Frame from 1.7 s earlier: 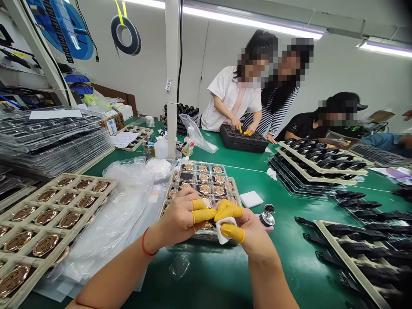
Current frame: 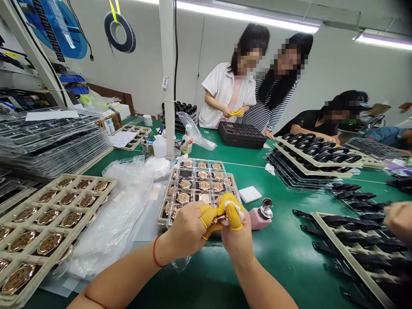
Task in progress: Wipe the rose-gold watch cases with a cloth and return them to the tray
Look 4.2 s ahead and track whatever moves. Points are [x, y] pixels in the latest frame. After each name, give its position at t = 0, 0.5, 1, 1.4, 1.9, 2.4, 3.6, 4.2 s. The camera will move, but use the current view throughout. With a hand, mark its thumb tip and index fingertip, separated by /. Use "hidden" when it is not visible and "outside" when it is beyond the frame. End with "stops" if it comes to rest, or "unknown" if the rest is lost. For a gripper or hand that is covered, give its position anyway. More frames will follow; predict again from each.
white wiping cloth: [232, 211] [236, 207] [227, 208] [221, 213] [223, 226] [228, 206] [225, 229] [213, 210]
rose-gold watch case: [219, 219] [208, 205] [210, 203] [212, 205] [210, 219] [204, 192] [216, 216] [206, 210]
left hand: [217, 224]/[220, 219] [210, 208]/[210, 189] [207, 206]/[211, 188] [208, 206]/[211, 201] [213, 221]/[214, 221] [207, 193]/[200, 187] [214, 213]/[221, 217] [209, 220]/[214, 200]
right hand: [224, 207]/[217, 211] [224, 207]/[227, 204] [216, 207]/[215, 202] [212, 208]/[210, 198] [212, 228]/[217, 235] [218, 206]/[218, 205] [209, 228]/[216, 227] [206, 211]/[206, 202]

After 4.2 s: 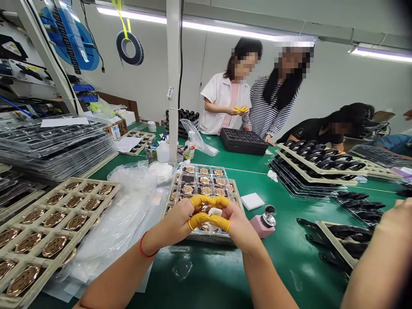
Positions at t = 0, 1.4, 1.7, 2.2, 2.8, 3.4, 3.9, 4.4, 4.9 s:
white wiping cloth: [215, 215] [246, 199] [245, 203] [249, 202] [249, 201] [227, 203] [235, 197] [239, 200] [234, 209]
rose-gold watch case: [209, 215] [200, 190] [188, 174] [189, 179] stops
rose-gold watch case: [189, 170] [189, 170] [189, 170] [190, 170] [190, 170] [221, 200] [226, 200] [221, 195] [225, 203]
left hand: [211, 225]/[216, 205] [199, 195]/[201, 196] [191, 172]/[189, 173] [189, 173]/[187, 171] [192, 170]/[191, 166] [216, 200]/[218, 200] [223, 204]/[223, 203] [222, 197]/[219, 192] [221, 203]/[226, 201]
right hand: [208, 216]/[209, 207] [234, 194]/[234, 192] [238, 198]/[237, 197] [251, 194]/[241, 195] [249, 192]/[245, 190] [224, 199]/[221, 192] [230, 193]/[222, 195] [235, 190]/[229, 186] [232, 198]/[223, 197]

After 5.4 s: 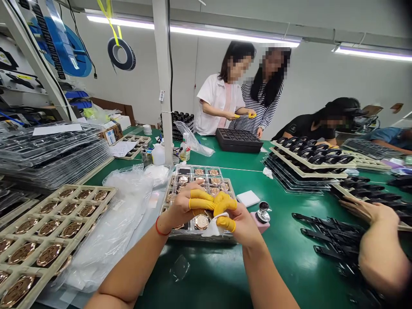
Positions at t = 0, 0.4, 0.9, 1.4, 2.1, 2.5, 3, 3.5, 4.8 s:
white wiping cloth: [216, 226] [222, 198] [233, 208] [231, 204] [217, 209] [223, 208] [219, 198] [227, 196] [235, 193]
rose-gold watch case: [209, 212] [212, 207] [215, 198] [221, 206] [211, 198] [212, 196] [204, 195] [214, 200] [187, 168]
left hand: [208, 211]/[216, 210] [218, 211]/[223, 203] [218, 202]/[216, 197] [217, 204]/[221, 208] [210, 189]/[215, 194] [211, 193]/[215, 195] [205, 192]/[206, 187] [219, 217]/[222, 193] [193, 168]/[192, 165]
right hand: [217, 219]/[215, 217] [220, 199]/[216, 195] [229, 201]/[228, 200] [224, 204]/[218, 200] [211, 205]/[210, 207] [218, 201]/[215, 204] [211, 200]/[213, 200] [219, 191]/[215, 196] [235, 186]/[232, 185]

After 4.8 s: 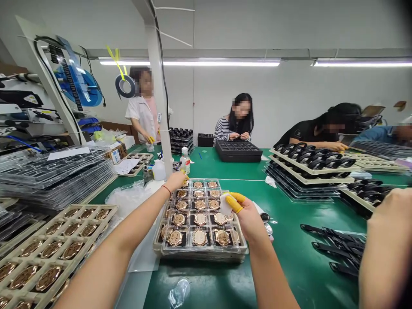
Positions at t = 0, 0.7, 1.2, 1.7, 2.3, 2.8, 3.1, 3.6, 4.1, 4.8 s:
white wiping cloth: [227, 204] [229, 200] [210, 212] [210, 216] [215, 211] [214, 210] [210, 210] [215, 223] [220, 212] [217, 216]
rose-gold watch case: [198, 185] [211, 202] [206, 213] [206, 218] [211, 212] [207, 214] [200, 213] [201, 219] [209, 216] [205, 208]
left hand: [191, 181]/[191, 179] [211, 204]/[209, 206] [205, 211]/[205, 223] [208, 214]/[207, 223] [209, 214]/[211, 219] [213, 216]/[217, 214] [204, 214]/[208, 210] [202, 222]/[210, 217] [212, 220]/[216, 216] [210, 213]/[215, 203]
right hand: [225, 197]/[224, 196] [228, 193]/[224, 191] [210, 203]/[209, 206] [211, 206]/[209, 205] [215, 199]/[212, 197] [211, 210]/[207, 203] [207, 212]/[205, 206] [210, 224]/[210, 217] [215, 211]/[212, 206] [209, 214]/[207, 217]

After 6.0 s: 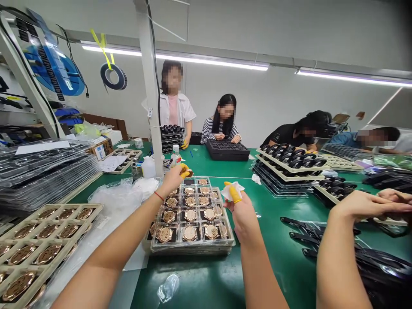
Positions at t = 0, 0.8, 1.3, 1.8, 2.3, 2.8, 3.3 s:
white wiping cloth: [232, 191] [213, 216] [225, 218] [216, 215] [233, 207] hidden hidden
rose-gold watch case: [188, 173] hidden hidden [187, 182] stops
rose-gold watch case: [189, 191] [190, 190] [191, 190] [196, 206] [190, 198] [191, 205] [193, 223]
left hand: [189, 174]/[188, 172] [192, 189]/[189, 186] [190, 189]/[187, 189] [199, 206]/[199, 206] [191, 201]/[188, 196] [194, 209]/[193, 204] [195, 221]/[196, 220]
right hand: [229, 188]/[227, 185] [223, 198]/[215, 198] [231, 206]/[232, 210] [214, 202]/[209, 203] [237, 205]/[233, 205] [232, 243]/[235, 243] [231, 239]/[234, 238]

